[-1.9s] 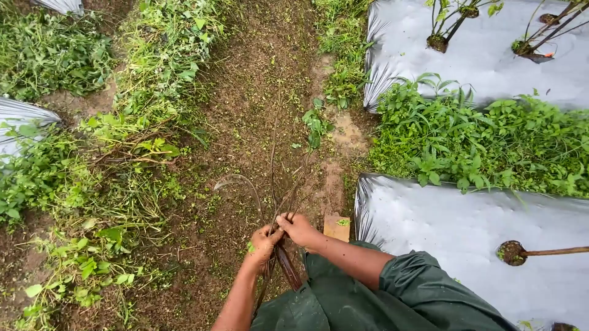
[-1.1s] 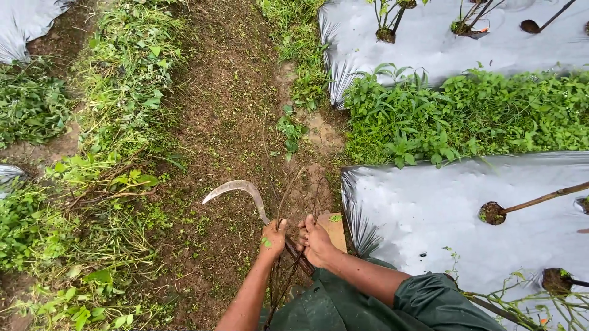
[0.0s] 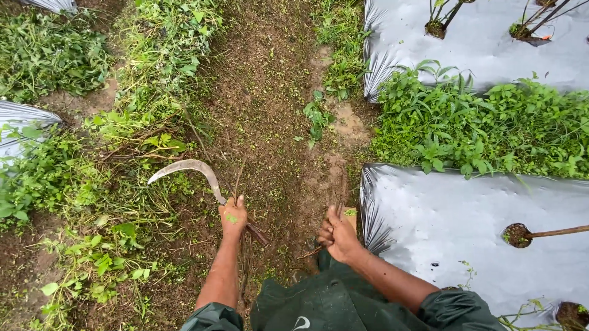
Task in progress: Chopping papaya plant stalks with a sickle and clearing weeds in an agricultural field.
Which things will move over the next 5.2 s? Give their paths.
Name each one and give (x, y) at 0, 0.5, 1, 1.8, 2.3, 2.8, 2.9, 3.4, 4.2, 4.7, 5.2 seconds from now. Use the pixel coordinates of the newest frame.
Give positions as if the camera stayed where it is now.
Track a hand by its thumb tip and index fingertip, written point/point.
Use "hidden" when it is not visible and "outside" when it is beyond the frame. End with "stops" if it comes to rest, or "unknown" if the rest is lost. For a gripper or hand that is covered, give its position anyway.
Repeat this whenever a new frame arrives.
sickle with wooden handle: (214, 186) (289, 203) (296, 209) (262, 201) (288, 201) (311, 206) (313, 205) (308, 196) (315, 205) (297, 198) (253, 199)
bundle of thin dry stalks: (333, 225) (304, 220) (314, 223) (316, 262) (326, 212) (324, 211) (327, 209) (330, 205) (329, 207) (323, 193) (331, 219)
left hand: (241, 196)/(233, 199) (301, 240)/(297, 235) (307, 227)/(307, 236) (281, 213)/(281, 223) (298, 217)/(301, 234) (320, 229)/(313, 241) (323, 228)/(315, 239) (307, 220)/(303, 235) (320, 231)/(310, 236) (317, 238)/(292, 237) (282, 208)/(279, 225)
right hand: (332, 206)/(330, 220) (296, 221)/(305, 219) (310, 221)/(315, 218) (309, 251)/(313, 261) (330, 195)/(327, 190) (333, 193)/(340, 197) (340, 191)/(334, 191) (338, 185)/(331, 189) (335, 185)/(325, 186) (318, 198)/(331, 191) (322, 197)/(325, 209)

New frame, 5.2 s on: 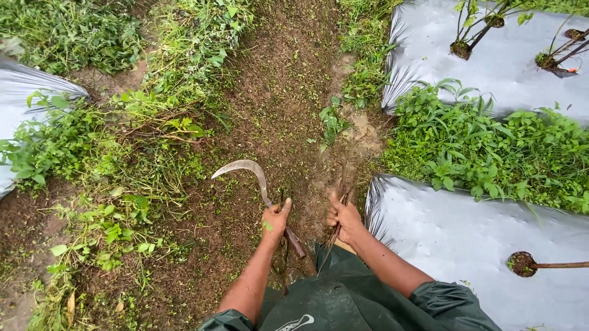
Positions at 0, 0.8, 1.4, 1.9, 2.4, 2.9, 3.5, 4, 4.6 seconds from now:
sickle with wooden handle: (263, 189) (251, 202) (195, 215) (262, 211) (281, 208) (286, 214) (298, 209) (299, 207) (285, 215)
bundle of thin dry stalks: (339, 217) (290, 237) (288, 219) (296, 186) (303, 190) (302, 204) (305, 212) (304, 217) (304, 220)
left hand: (291, 202)/(285, 218) (259, 210)/(278, 207) (226, 223)/(228, 212) (292, 244)/(279, 234) (293, 238)/(286, 235) (296, 241)/(281, 239) (302, 252)/(290, 249) stops
right hand: (332, 194)/(334, 207) (279, 233)/(283, 227) (282, 226)/(283, 219) (298, 180)/(298, 176) (303, 187)/(318, 182) (304, 196)/(304, 195) (307, 199)/(305, 201) (308, 197)/(305, 204) (303, 195)/(301, 209)

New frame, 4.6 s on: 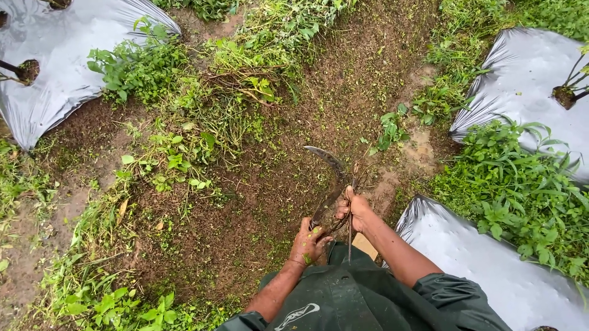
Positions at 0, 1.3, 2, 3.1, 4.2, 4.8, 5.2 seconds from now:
sickle with wooden handle: (329, 199) (338, 176) (363, 200) (314, 203) (250, 194) (260, 170) (273, 176)
bundle of thin dry stalks: (346, 210) (344, 223) (395, 258) (383, 245) (215, 87) (222, 89) (222, 89)
left hand: (331, 238)/(324, 232) (328, 217)/(332, 211) (350, 226)/(351, 192) (311, 211)/(315, 210) (273, 202)/(255, 201) (276, 187)/(263, 179) (282, 192)/(271, 181)
right hand: (352, 186)/(346, 199) (341, 215)/(346, 217) (385, 267)/(392, 263) (378, 252)/(388, 250) (225, 100)/(231, 78) (355, 185)/(355, 186) (397, 233)/(392, 232)

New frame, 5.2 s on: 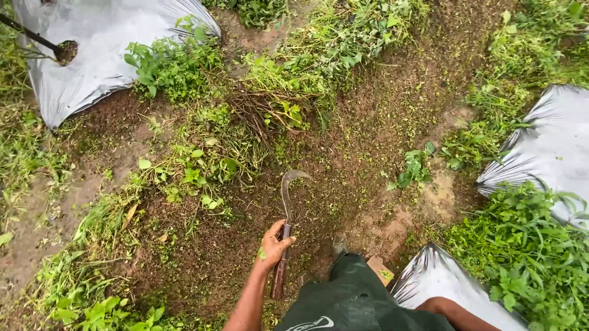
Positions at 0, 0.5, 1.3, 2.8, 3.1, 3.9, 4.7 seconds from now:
sickle with wooden handle: (288, 215) (296, 208) (335, 170) (373, 172) (374, 168) (379, 164) (305, 181)
left hand: (294, 237)/(285, 218) (300, 234)/(293, 211) (345, 189)/(337, 178) (378, 208)/(377, 214) (374, 197)/(370, 193) (359, 212)/(364, 211) (253, 312)/(254, 314)
right hand: (405, 299)/(400, 294) (419, 323)/(416, 321) (358, 232)/(360, 219) (381, 227)/(391, 210) (374, 228)/(387, 203) (382, 221)/(376, 212) (315, 229)/(319, 229)

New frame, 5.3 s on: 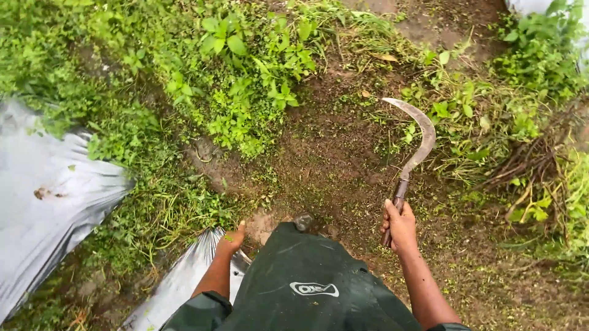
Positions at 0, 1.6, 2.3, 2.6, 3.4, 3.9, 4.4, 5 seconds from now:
sickle with wooden handle: (414, 160) (320, 178) (249, 160) (219, 153) (197, 168) (209, 167) (304, 164) (372, 148)
left hand: (245, 223)/(237, 239) (202, 293)/(213, 297) (209, 310)/(212, 313) (213, 325)/outside outside outside (192, 280)/(191, 285) (244, 179)/(248, 166)
right hand: (388, 201)/(389, 205) (320, 217)/(337, 228) unknown

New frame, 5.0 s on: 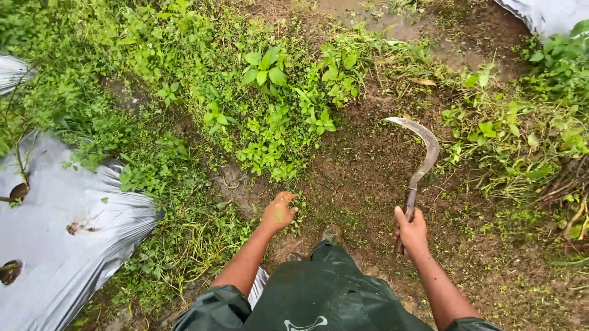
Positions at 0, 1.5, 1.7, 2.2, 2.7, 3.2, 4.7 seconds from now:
sickle with wooden handle: (421, 172) (373, 89) (396, 71) (379, 75) (381, 49) (344, 72) (377, 58)
left hand: (295, 208)/(296, 195) (315, 125)/(312, 129) (317, 121)/(314, 129) (306, 138)/(302, 143) (315, 140)/(313, 147) stops
right hand: (398, 210)/(401, 215) (382, 126)/(385, 121) (383, 115)/(389, 112) (376, 117)/(378, 112) (371, 94)/(374, 86) (368, 104)/(370, 99) (378, 93)/(382, 87)

